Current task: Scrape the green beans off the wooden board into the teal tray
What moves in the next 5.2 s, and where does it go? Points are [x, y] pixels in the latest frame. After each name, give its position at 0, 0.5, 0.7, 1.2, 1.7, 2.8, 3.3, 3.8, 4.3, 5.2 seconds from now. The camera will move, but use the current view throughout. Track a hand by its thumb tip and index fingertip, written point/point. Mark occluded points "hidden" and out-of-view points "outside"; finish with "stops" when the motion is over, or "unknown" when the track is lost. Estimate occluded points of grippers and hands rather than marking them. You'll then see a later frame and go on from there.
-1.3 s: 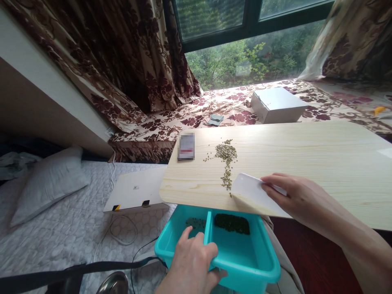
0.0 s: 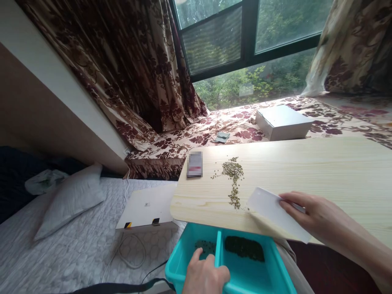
white plastic scraper: [277, 214] [271, 210] [264, 207] [265, 216] [259, 209] [270, 221] [258, 215] [254, 210] [251, 214] [261, 215]
teal two-compartment tray: [227, 263] [227, 264] [227, 265] [227, 263] [225, 263] [225, 267] [224, 265] [221, 264] stops
left hand: [227, 292]/[221, 284] outside/[221, 285] outside/[220, 286] outside/[220, 285] outside/[219, 285] outside/[219, 286] outside/[218, 287] outside/[216, 286] outside/[214, 286] outside/[214, 286]
right hand: [281, 198]/[275, 201] [274, 195]/[270, 201] [266, 191]/[263, 199] [267, 199]/[263, 205] [261, 195]/[258, 201] [273, 206]/[268, 210] [260, 200]/[257, 206] [255, 197]/[251, 203] [251, 198]/[248, 203] [262, 201]/[259, 207]

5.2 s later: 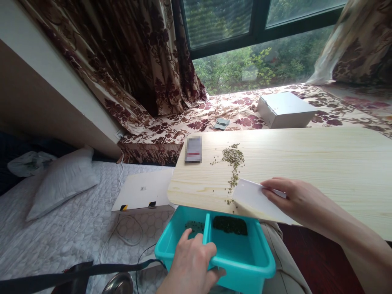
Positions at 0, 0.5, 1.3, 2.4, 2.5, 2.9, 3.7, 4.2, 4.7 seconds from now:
white plastic scraper: [262, 201] [261, 203] [254, 201] [230, 192] [230, 201] [270, 194] [252, 190] [253, 192] [256, 193]
teal two-compartment tray: [215, 244] [215, 244] [215, 244] [200, 244] [198, 242] [217, 247] [236, 250] [238, 251] [240, 253]
left hand: [220, 273]/[210, 262] [220, 274]/[210, 262] [220, 275]/[209, 263] [206, 270]/[198, 261] [204, 269]/[196, 260] [224, 286]/[211, 268] outside/[228, 273] outside/[230, 273] outside/[233, 274]
right hand: [265, 188]/[259, 193] [265, 189]/[259, 195] [257, 188]/[251, 192] [231, 180]/[229, 186] [231, 188]/[229, 195] [274, 181]/[271, 186] [256, 175]/[254, 184] [256, 179]/[252, 184] [259, 181]/[254, 185]

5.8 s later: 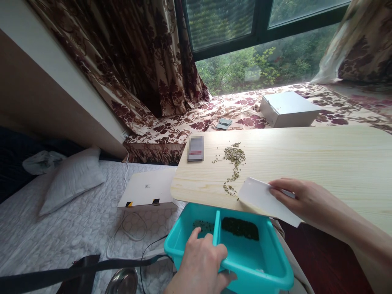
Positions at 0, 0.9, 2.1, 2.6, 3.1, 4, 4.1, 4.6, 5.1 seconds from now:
white plastic scraper: [268, 201] [258, 197] [256, 191] [255, 196] [261, 208] [259, 200] [259, 200] [256, 202] [254, 203]
teal two-compartment tray: [227, 245] [218, 241] [217, 239] [215, 232] [213, 225] [213, 233] stops
left hand: [233, 280]/[220, 263] [223, 271]/[212, 258] [224, 269]/[213, 257] unknown
right hand: [273, 185]/[266, 190] [261, 182]/[256, 188] [258, 178]/[255, 185] [259, 181]/[254, 188] [263, 189]/[258, 198] [260, 184]/[256, 192] [261, 185]/[256, 191] [257, 187]/[254, 195] [256, 190]/[250, 194]

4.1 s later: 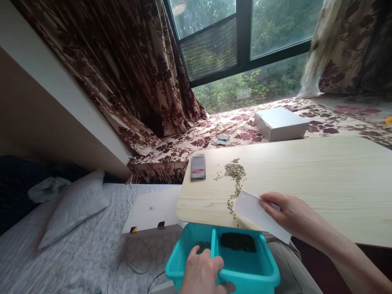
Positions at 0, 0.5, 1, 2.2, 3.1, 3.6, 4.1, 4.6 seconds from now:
white plastic scraper: [262, 216] [259, 218] [258, 219] [291, 211] [265, 220] [250, 223] [256, 205] [250, 208]
teal two-compartment tray: [222, 257] [222, 258] [221, 259] [271, 271] [272, 267] [261, 266] [229, 268] [219, 265]
left hand: [229, 289]/[220, 274] [229, 289]/[220, 277] [229, 288]/[218, 276] outside outside/[266, 293] outside/[261, 292] outside/[225, 289] outside/[216, 287]
right hand: [261, 200]/[258, 206] [258, 203]/[256, 211] [257, 205]/[253, 210] [292, 194]/[290, 201] [262, 201]/[266, 214] [248, 205]/[253, 217] [260, 195]/[256, 199] [252, 200]/[248, 204]

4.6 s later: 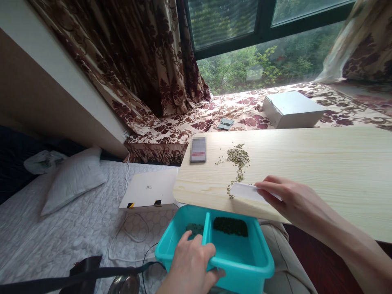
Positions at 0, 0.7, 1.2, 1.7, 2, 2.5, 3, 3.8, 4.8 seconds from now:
white plastic scraper: [254, 195] [257, 197] [253, 191] [252, 193] [254, 195] [256, 198] [257, 205] [256, 202] [253, 201]
left hand: [218, 273]/[210, 263] [216, 271]/[208, 263] [213, 271]/[206, 262] [214, 269]/[207, 263] [214, 269]/[206, 261] [213, 269]/[206, 262] [213, 262]/[207, 255] [214, 266]/[208, 256] [214, 268]/[207, 258]
right hand: [259, 187]/[252, 191] [263, 187]/[256, 191] [260, 184]/[254, 188] [258, 186]/[253, 190] [261, 188]/[255, 192] [263, 191]/[258, 195] [265, 194]/[260, 202] [260, 192]/[256, 199] [259, 193]/[254, 199]

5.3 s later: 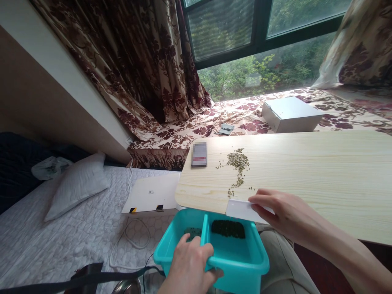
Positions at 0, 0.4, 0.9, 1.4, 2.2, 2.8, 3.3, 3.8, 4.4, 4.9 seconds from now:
white plastic scraper: [249, 212] [256, 210] [284, 191] [276, 187] [279, 215] [258, 194] [260, 200] [263, 202] [262, 202] [259, 203]
teal two-compartment tray: [211, 245] [213, 246] [250, 258] [239, 256] [236, 256] [228, 252] [224, 250] stops
left hand: [217, 273]/[209, 264] [219, 277]/[210, 264] [252, 289]/[242, 278] outside/[231, 275] outside/[229, 274] [235, 290]/[222, 272] [230, 283]/[219, 269] [229, 283]/[219, 269] [230, 283]/[218, 268] [229, 282]/[217, 266]
right hand: [254, 200]/[251, 208] [264, 198]/[260, 206] [286, 178]/[283, 184] [275, 173]/[275, 180] [269, 193]/[277, 205] [258, 179]/[259, 187] [256, 183]/[261, 193] [258, 187]/[261, 196] [257, 186]/[260, 195] [255, 187]/[259, 197]

